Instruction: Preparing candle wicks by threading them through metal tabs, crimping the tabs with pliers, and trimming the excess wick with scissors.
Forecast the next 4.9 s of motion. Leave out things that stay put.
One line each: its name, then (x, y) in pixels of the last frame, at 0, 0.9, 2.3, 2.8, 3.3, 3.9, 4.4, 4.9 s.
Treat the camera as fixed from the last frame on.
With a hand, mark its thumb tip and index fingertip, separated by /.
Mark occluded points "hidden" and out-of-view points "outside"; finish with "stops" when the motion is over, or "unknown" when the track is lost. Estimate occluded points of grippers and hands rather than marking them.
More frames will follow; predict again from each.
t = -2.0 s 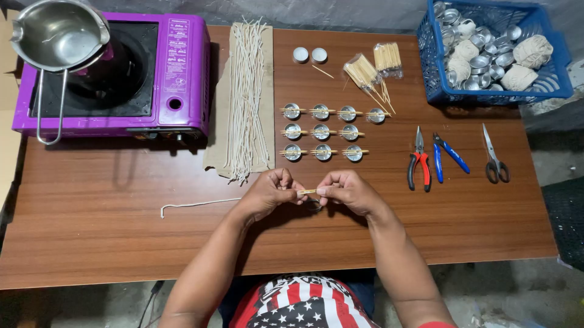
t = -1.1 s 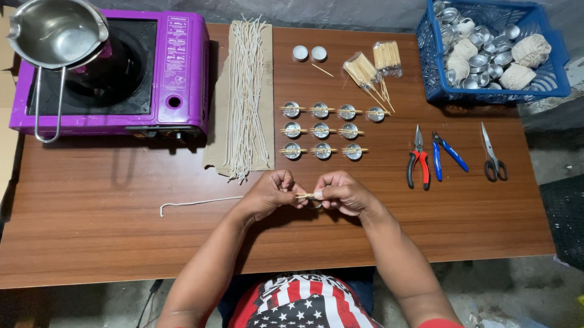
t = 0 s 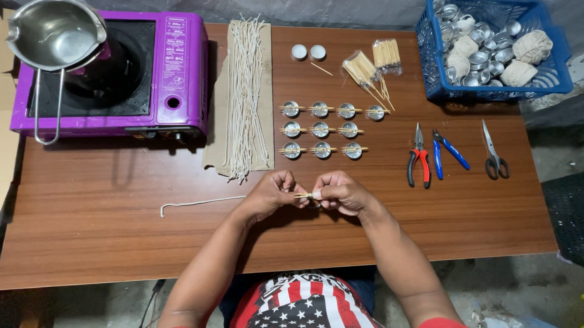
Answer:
toothpick wick holder with short wick: (306, 195) (315, 180) (311, 183) (312, 179) (310, 175) (307, 172) (307, 168) (305, 166)
left hand: (303, 200)/(287, 189) (299, 181)/(302, 184) (302, 183)/(304, 185) (298, 181)/(300, 183) (295, 177)/(296, 180) (294, 173)/(295, 176) (293, 170)/(295, 172) (292, 169)/(293, 171)
right hand: (315, 195)/(315, 196) (329, 181)/(325, 181) (318, 184)/(317, 183) (323, 179)/(322, 178) (334, 167)/(330, 161) (460, 78)/(460, 73) (480, 57)/(483, 52) (473, 60)/(488, 57)

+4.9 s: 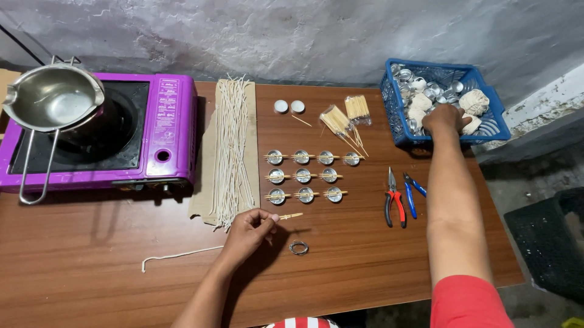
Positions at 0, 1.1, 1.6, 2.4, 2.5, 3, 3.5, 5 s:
toothpick wick holder with short wick: (289, 216) (291, 217) (291, 217) (292, 220) (295, 221) (297, 229) (300, 230) (356, 177)
aluminium tealight cup: hidden (364, 167) (356, 177) stops
left hand: (277, 219)/(277, 221) (279, 220)/(279, 222) (278, 220)/(279, 222) (280, 222)/(280, 224) (280, 224)/(282, 226) (283, 230)/(286, 233) stops
right hand: (429, 116)/(441, 114) (363, 176)/(372, 166) (352, 186)/(363, 174) (352, 187)/(362, 175) (357, 184)/(364, 175) (309, 228)/(306, 228) (311, 227)/(311, 227) (370, 176)/(366, 176)

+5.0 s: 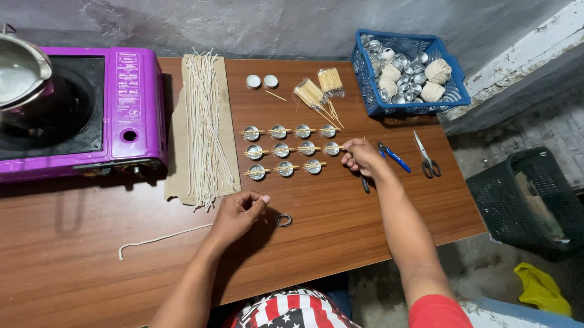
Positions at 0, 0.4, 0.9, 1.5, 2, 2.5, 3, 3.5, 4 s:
left hand: (266, 203)/(269, 203) (265, 203)/(269, 204) (264, 202)/(268, 203) (258, 198)/(260, 199) (258, 199)/(260, 200) (260, 199)/(262, 200) (223, 204)/(224, 205) (213, 224)/(211, 221) (214, 221)/(212, 223)
right hand: (345, 146)/(342, 147) (346, 146)/(342, 147) (346, 145)/(343, 147) (353, 146)/(349, 145) (344, 150)/(343, 143) (342, 149)/(340, 145) (349, 150)/(347, 143) (422, 163)/(418, 154) (422, 165)/(431, 155)

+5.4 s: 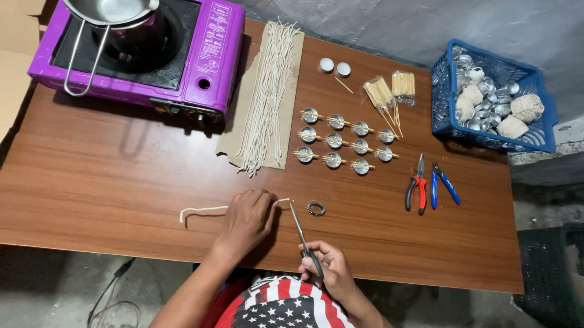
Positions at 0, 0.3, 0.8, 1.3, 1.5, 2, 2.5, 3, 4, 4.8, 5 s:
black-handled scissors: (304, 242) (295, 237) (289, 231) (289, 230) (289, 229) (291, 225) (291, 225) (390, 196) (477, 195) stops
long white wick string: (232, 207) (237, 211) (235, 214) (236, 213) (237, 211) (238, 210) (234, 208) (221, 192) (226, 192) stops
left hand: (275, 202)/(272, 202) (280, 205)/(274, 206) (279, 206)/(275, 207) (274, 208)/(275, 208) (271, 207)/(275, 206) (266, 211)/(277, 205) (271, 207)/(277, 203) (257, 205)/(263, 201) (276, 200)/(275, 193) (285, 197)/(276, 191) (284, 197)/(275, 191)
right hand: (304, 260)/(300, 250) (291, 251)/(289, 240) (286, 246)/(285, 232) (285, 245)/(284, 231) (286, 242)/(284, 230) (287, 239)/(287, 231) (287, 237)/(287, 230) (377, 219)/(386, 197) (475, 209)/(478, 200) (415, 140)/(415, 135) (397, 122)/(396, 116)

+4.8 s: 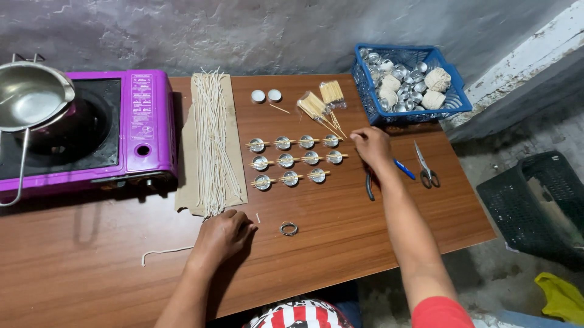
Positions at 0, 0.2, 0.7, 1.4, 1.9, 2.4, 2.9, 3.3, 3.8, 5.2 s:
pair of wooden toothpicks: hidden hidden hidden hidden hidden hidden hidden (333, 129) (334, 120) (277, 208)
left hand: (253, 229)/(243, 226) (252, 228)/(242, 226) (251, 228)/(242, 225) (252, 228)/(242, 225) (252, 228)/(242, 225) (252, 227)/(242, 225) (251, 227)/(242, 225) (252, 227)/(242, 225) (253, 227)/(242, 224) (275, 208)/(275, 205)
right hand: (354, 138)/(352, 133) (334, 127)/(332, 122) (321, 122)/(321, 119) (326, 120)/(327, 120) (329, 122)/(330, 122) (326, 122)/(326, 123) (330, 125)/(329, 121) (335, 129)/(334, 122) (337, 129)/(335, 127) (284, 220)/(280, 212)

